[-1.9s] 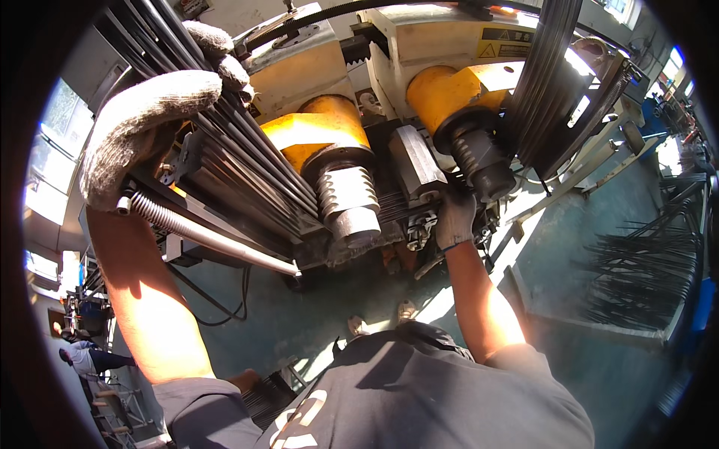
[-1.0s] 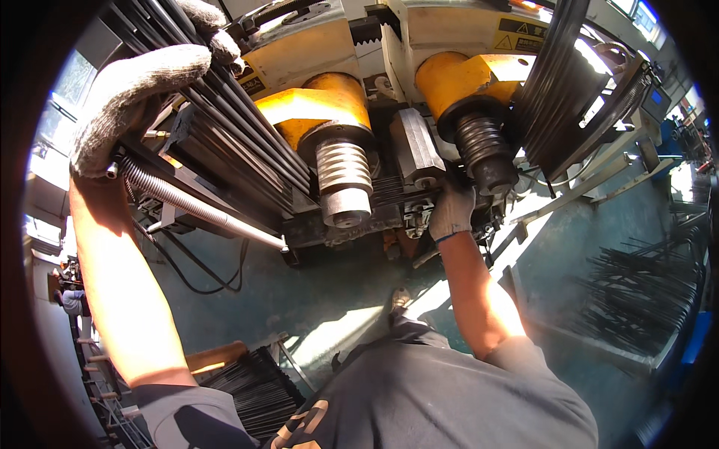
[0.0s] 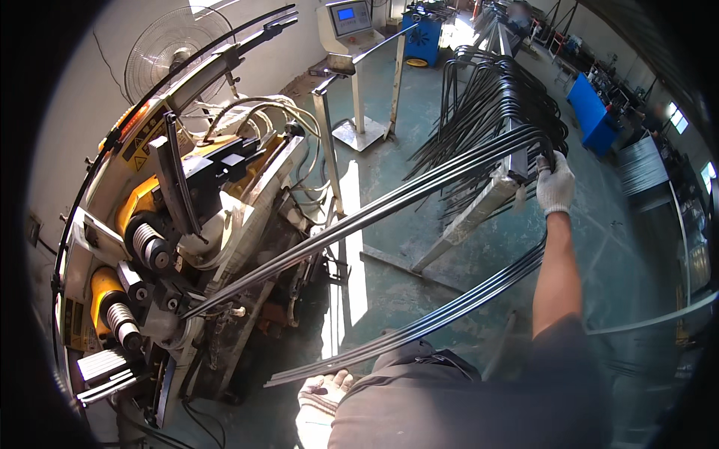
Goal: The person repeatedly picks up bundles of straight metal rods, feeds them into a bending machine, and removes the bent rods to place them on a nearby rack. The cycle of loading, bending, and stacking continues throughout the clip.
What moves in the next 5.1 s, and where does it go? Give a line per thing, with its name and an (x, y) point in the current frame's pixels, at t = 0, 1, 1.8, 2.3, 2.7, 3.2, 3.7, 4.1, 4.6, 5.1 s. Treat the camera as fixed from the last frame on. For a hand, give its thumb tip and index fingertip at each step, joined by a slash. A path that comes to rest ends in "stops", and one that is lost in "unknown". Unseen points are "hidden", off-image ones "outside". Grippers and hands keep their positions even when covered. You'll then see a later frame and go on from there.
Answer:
bundle of dark metal rods: hidden hidden hidden hidden hidden outside outside outside (168, 406) (157, 361)
left hand: (320, 376)/(326, 369) outside outside outside outside outside outside unknown
right hand: (542, 156)/(548, 152) (390, 312)/(386, 304) outside outside outside outside (288, 440)/(287, 437) (285, 292)/(279, 287) (217, 293)/(213, 290) (177, 280)/(174, 269)

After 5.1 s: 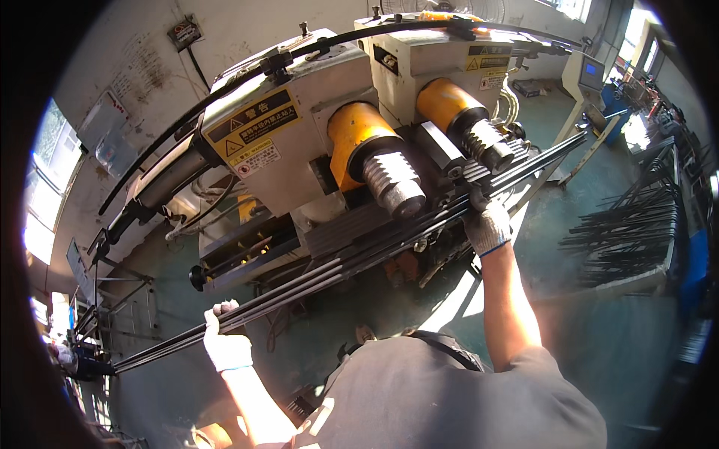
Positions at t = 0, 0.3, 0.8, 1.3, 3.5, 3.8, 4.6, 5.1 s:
bundle of dark metal rods: (382, 245) (372, 232) (368, 224) (362, 222) (306, 257) (301, 261) (286, 267) (387, 240)
left hand: (205, 311)/(215, 309) (212, 284)/(220, 280) (223, 270)/(234, 261) (227, 265)/(239, 257) (151, 331)/(154, 323) (142, 341)/(147, 335) (144, 328)/(150, 320) (144, 341)/(153, 331)
right hand: (474, 188)/(470, 176) (466, 169)/(459, 169) (442, 202)/(452, 181) (451, 183)/(443, 178) (447, 311)/(449, 319) (448, 313)/(451, 320) (436, 324)/(440, 328) (413, 309)/(423, 311)

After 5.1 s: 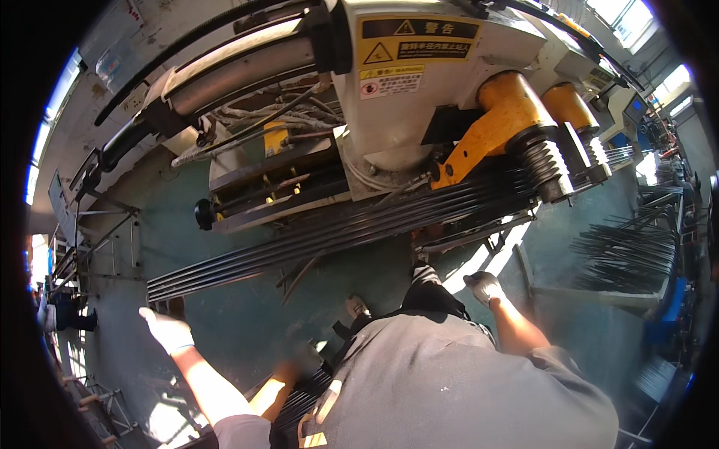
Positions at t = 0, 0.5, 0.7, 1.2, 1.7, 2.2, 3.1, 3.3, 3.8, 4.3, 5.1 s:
bundle of dark metal rods: (449, 204) (452, 236) (448, 236) (441, 198) (502, 176) (500, 170) (475, 165) (476, 163) (474, 164) (476, 165) (474, 175)
left hand: (143, 304)/(154, 287) (312, 275)/(321, 266) (340, 269)/(331, 260) (342, 248)/(348, 235) (287, 251)/(318, 228) (195, 137)/(203, 114) (600, 19)/(578, 10) (590, 13)/(564, 3) (582, 10)/(564, 6) (574, 3)/(556, 2) (571, 37)/(563, 33)
right hand: (466, 279)/(470, 282) (495, 250)/(494, 253) (496, 242)/(496, 246) (551, 207)/(544, 205) (569, 169)/(558, 169) (568, 157)/(555, 161) (557, 155)/(552, 148) (561, 156)/(559, 150) (554, 158)/(551, 147) (558, 156)/(556, 150) (531, 164)/(529, 158)

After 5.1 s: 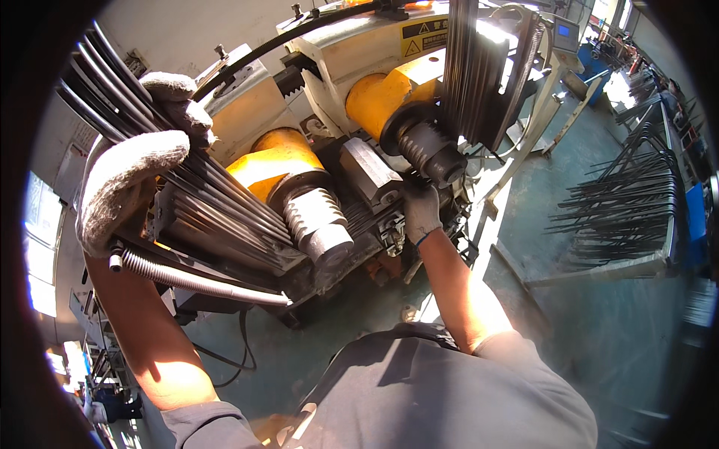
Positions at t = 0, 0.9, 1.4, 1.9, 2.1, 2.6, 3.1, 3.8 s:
bundle of dark metal rods: (358, 218) (362, 215) (399, 217) (526, 304) (667, 289) (670, 201) hidden hidden
left hand: (144, 167)/(162, 146) (127, 209)/(147, 160) (127, 184)/(133, 142) unknown
right hand: (390, 189)/(390, 182) (390, 186)/(390, 178) (406, 186)/(401, 181) (554, 252)/(551, 256) (664, 264)/(663, 266) (676, 211)/(676, 198) (666, 191)/(672, 180) outside

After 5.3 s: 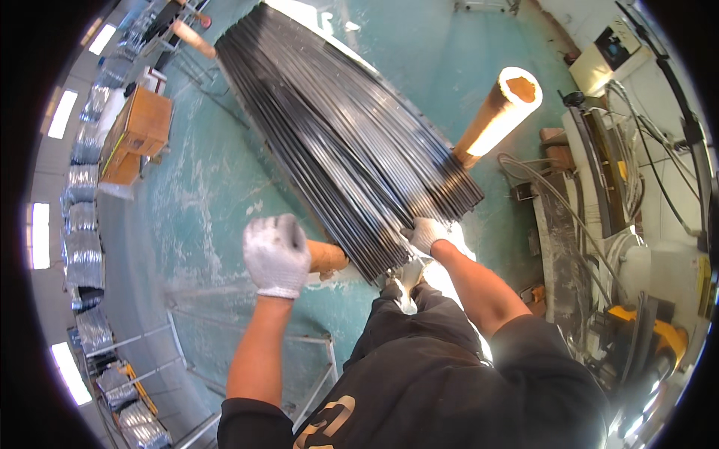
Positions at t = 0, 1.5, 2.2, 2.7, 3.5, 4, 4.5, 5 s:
bundle of dark metal rods: (351, 159) (595, 356) (641, 364) (633, 343) (618, 330) (639, 322) (631, 284) (627, 285)
left hand: (297, 227)/(294, 223) (641, 286)/(641, 284) (663, 197)/(661, 207) (658, 216)/(657, 230) (655, 209)/(655, 218) (654, 247)/(654, 252) (607, 75)/(612, 84) (604, 60)/(601, 66)
right hand: (401, 233)/(417, 232) (566, 412)/(574, 402) (617, 423)/(623, 419) (613, 401)/(615, 393) (585, 408)/(581, 404) (577, 383)/(572, 378) (540, 366)/(532, 366) (532, 361)/(523, 361)

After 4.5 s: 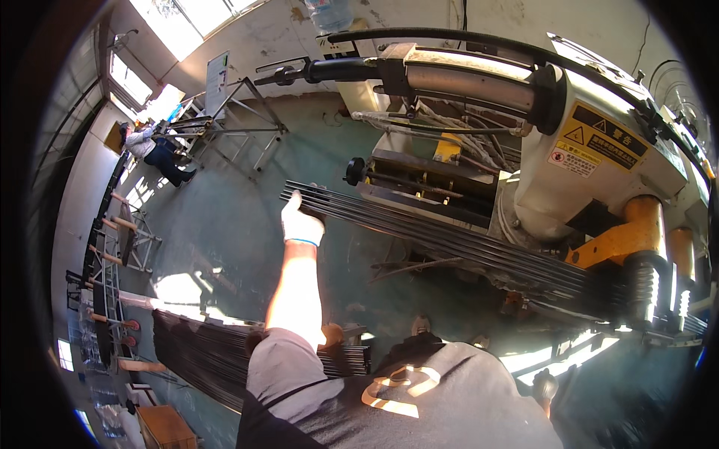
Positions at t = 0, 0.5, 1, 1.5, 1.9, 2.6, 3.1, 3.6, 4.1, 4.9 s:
bundle of dark metal rods: (522, 260) (519, 268) (549, 301) (533, 326) (546, 296) (614, 286) (613, 279) (607, 275) (602, 274) (601, 275)
left hand: (295, 191)/(308, 185) (279, 188)/(292, 182) (288, 216)/(308, 204) (470, 276)/(471, 270) (480, 278)/(484, 267) (430, 253)/(450, 266) (523, 109)/(512, 85) (694, 133)/(681, 90) unknown
right hand: (546, 366)/(539, 374) (526, 382)/(520, 388) (539, 347)/(535, 352) (559, 367)/(558, 363) (563, 352)/(562, 353) (658, 308)/(650, 303) (661, 295)/(655, 291) (658, 291)/(657, 283) (654, 292)/(654, 286) (651, 294)/(654, 287)

